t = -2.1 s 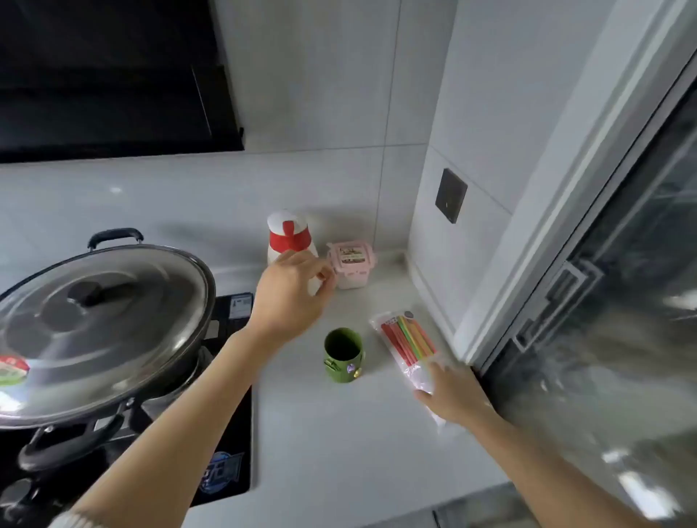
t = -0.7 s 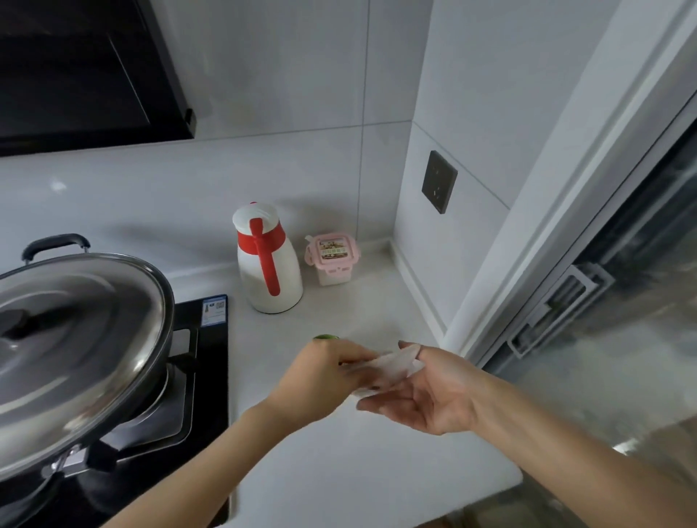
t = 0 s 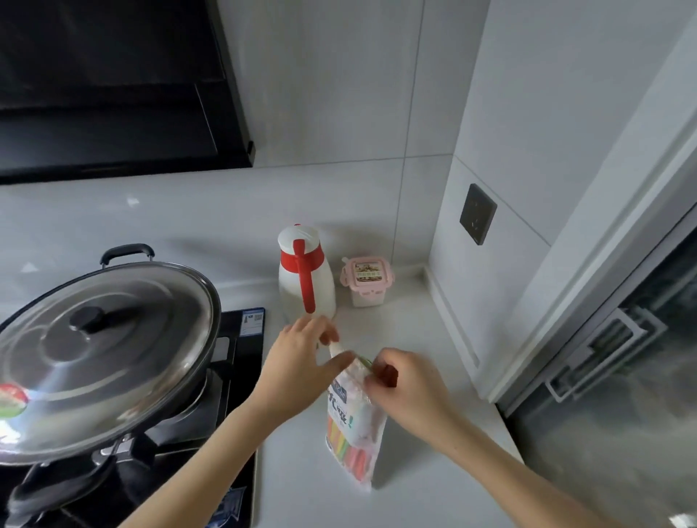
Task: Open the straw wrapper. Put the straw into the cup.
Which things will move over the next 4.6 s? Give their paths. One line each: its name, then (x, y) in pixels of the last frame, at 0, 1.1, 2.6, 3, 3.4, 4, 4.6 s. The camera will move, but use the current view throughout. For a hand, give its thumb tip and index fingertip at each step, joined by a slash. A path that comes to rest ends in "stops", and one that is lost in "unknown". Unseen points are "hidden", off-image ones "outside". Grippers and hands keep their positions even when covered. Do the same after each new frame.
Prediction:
plastic straw bag: (354, 419) (330, 440) (334, 447) (329, 430) (348, 414) (279, 427) (248, 490)
left hand: (353, 353)/(340, 344) (328, 395)/(334, 398) (335, 410)/(323, 413) (316, 417)/(309, 404) (383, 463)/(326, 336) (339, 421)/(352, 350) (309, 485)/(309, 424)
right hand: (369, 379)/(376, 387) (321, 394)/(334, 418) (337, 417)/(357, 429) (376, 381)/(396, 398) (371, 374)/(379, 385) (385, 339)/(365, 347) (353, 391)/(331, 413)

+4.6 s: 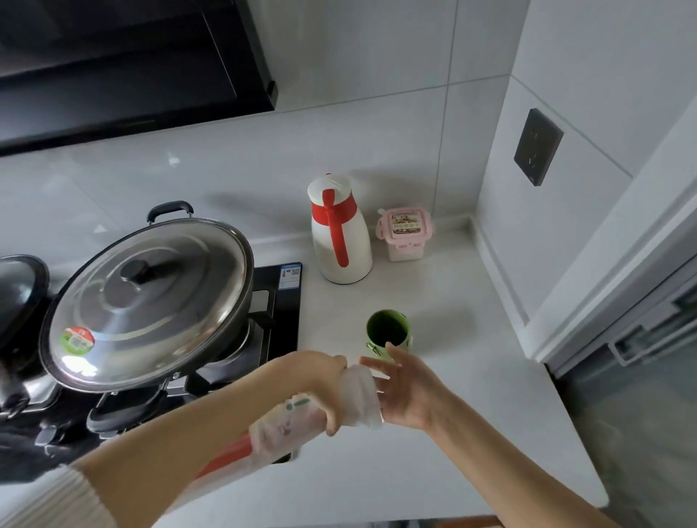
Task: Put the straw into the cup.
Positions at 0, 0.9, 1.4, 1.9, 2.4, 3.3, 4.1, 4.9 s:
plastic straw bag: (278, 430) (237, 443) (233, 451) (160, 384) (163, 377) (232, 370) (247, 413) (234, 427)
bunch of green, blue and yellow straws: hidden hidden hidden hidden (345, 354) (355, 283) (401, 284) (444, 217)
left hand: (334, 431)/(337, 375) (318, 422)/(310, 412) (323, 417)/(318, 356) (269, 414)/(293, 365) (278, 366)/(301, 338) (321, 333)/(328, 289) (329, 361)/(334, 317) (304, 377)/(303, 331)
right hand: (381, 345)/(359, 365) (326, 350)/(315, 371) (325, 383)/(313, 377) (317, 365)/(295, 388) (337, 346)/(327, 364) (393, 266)/(382, 288) (432, 237)/(424, 255) (485, 164)/(476, 205)

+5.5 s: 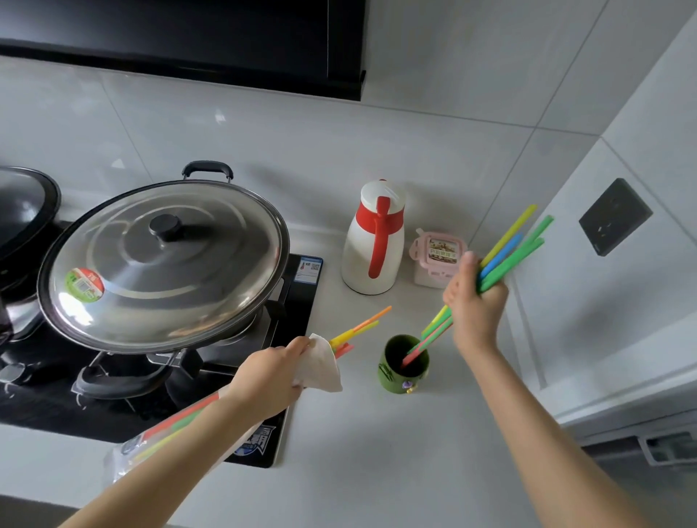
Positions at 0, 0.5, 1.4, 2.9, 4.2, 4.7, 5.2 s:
plastic straw bag: (223, 412) (232, 403) (274, 434) (283, 435) (259, 420) (258, 417) (270, 408)
bunch of green, blue and yellow straws: (479, 283) (423, 314) (457, 327) stops
bunch of pink, orange and yellow straws: hidden hidden (399, 360) (422, 343) (462, 306) (437, 313) (427, 328)
left hand: (301, 373)/(309, 331) (309, 366)/(316, 324) (345, 421)/(356, 388) (357, 426)/(368, 386) (322, 380)/(320, 340) (326, 375)/(322, 335) (342, 366)/(338, 325)
right hand: (464, 251)/(456, 290) (422, 295)/(421, 301) (426, 326)/(402, 335) (450, 299)/(421, 307) (471, 245)/(474, 283) (424, 266)/(430, 291) (451, 272)/(457, 273)

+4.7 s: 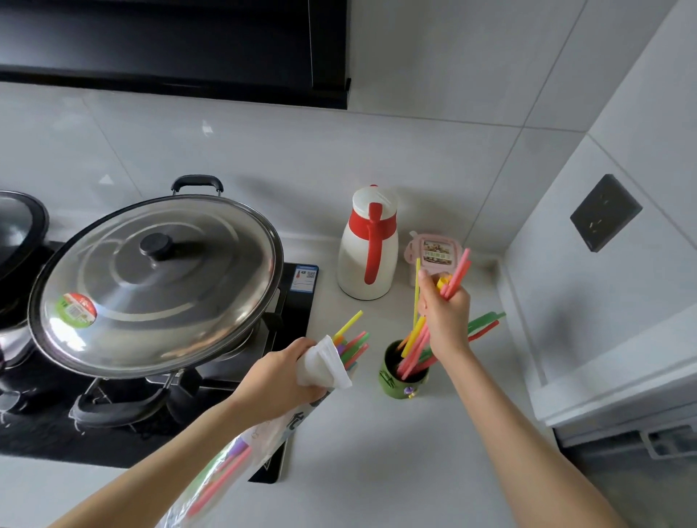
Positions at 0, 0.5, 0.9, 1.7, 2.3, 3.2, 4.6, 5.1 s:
plastic straw bag: (259, 435) (271, 425) (281, 418) (294, 452) (304, 452) (250, 451) (272, 427) (252, 470)
bunch of pink, orange and yellow straws: (433, 318) (425, 334) (430, 332) stops
bunch of green, pink and yellow straws: hidden hidden hidden (410, 366) (436, 351) (509, 289) (451, 341) (451, 341)
left hand: (326, 388)/(320, 347) (341, 378)/(335, 336) (360, 388)/(359, 339) (358, 436)/(371, 402) (366, 435)/(374, 392) (318, 408)/(318, 370) (350, 411)/(359, 366) (343, 459)/(330, 455)
right hand: (419, 273)/(425, 297) (445, 277)/(451, 278) (471, 288)/(454, 293) (445, 331)/(423, 328) (458, 313)/(438, 319) (523, 230)/(520, 274) (434, 321)/(415, 328) (383, 398)/(363, 400)

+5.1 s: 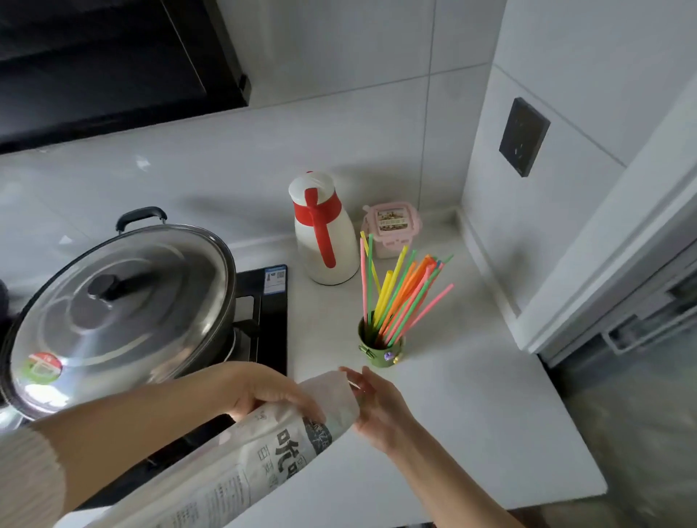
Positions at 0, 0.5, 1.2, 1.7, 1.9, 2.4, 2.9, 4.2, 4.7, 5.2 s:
plastic straw bag: (234, 466) (235, 477) (279, 445) (290, 434) (284, 435) (262, 439) (250, 459) (258, 424) (262, 445) (266, 465)
bunch of blue, green and orange straws: hidden (343, 404) (340, 338) (385, 301) (394, 281) (445, 210) (380, 269) (391, 285) stops
left hand: (319, 434)/(313, 433) (303, 450)/(304, 443) (324, 400)/(327, 376) (336, 393)/(337, 355) (330, 393)/(330, 350) (298, 396)/(292, 367) (281, 413)/(273, 387) (313, 382)/(319, 351) unknown
right hand: (361, 369)/(339, 376) (343, 380)/(331, 384) (334, 320)/(325, 329) (402, 240)/(366, 251) (429, 190)/(415, 234) (502, 77)/(484, 148) (374, 204)/(385, 245) (378, 287)/(360, 295) (353, 363)/(327, 377) (348, 352)/(336, 351)

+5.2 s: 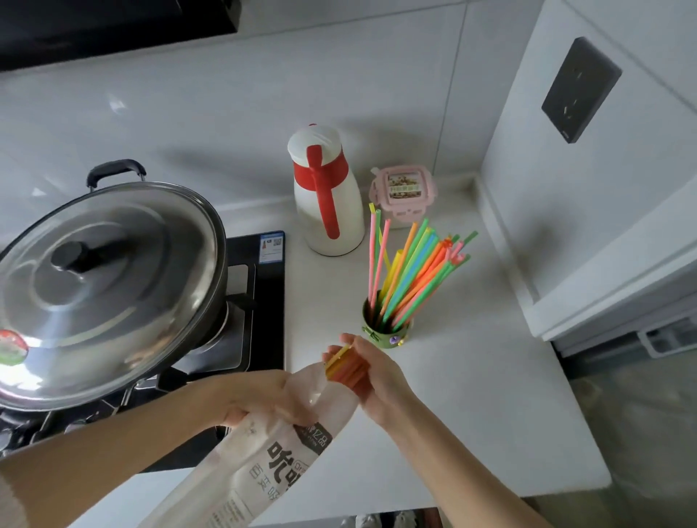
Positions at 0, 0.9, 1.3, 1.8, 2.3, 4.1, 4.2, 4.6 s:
plastic straw bag: (261, 463) (268, 451) (264, 451) (240, 466) (246, 459) (231, 498) (241, 498) (256, 493)
bunch of pink, purple and orange straws: (346, 368) (380, 309) (446, 242) (396, 257) (396, 277) (393, 287) stops
left hand: (314, 431)/(321, 419) (322, 395)/(328, 371) (303, 391)/(306, 369) (274, 399)/(276, 380) (283, 395)/(284, 378) (325, 412)/(326, 426) (330, 419)/(328, 434) (308, 452)/(315, 445)
right hand: (352, 340)/(339, 338) (397, 251)/(354, 265) (523, 125)/(491, 180) (381, 196)/(380, 236) (378, 228)/(387, 226) unknown

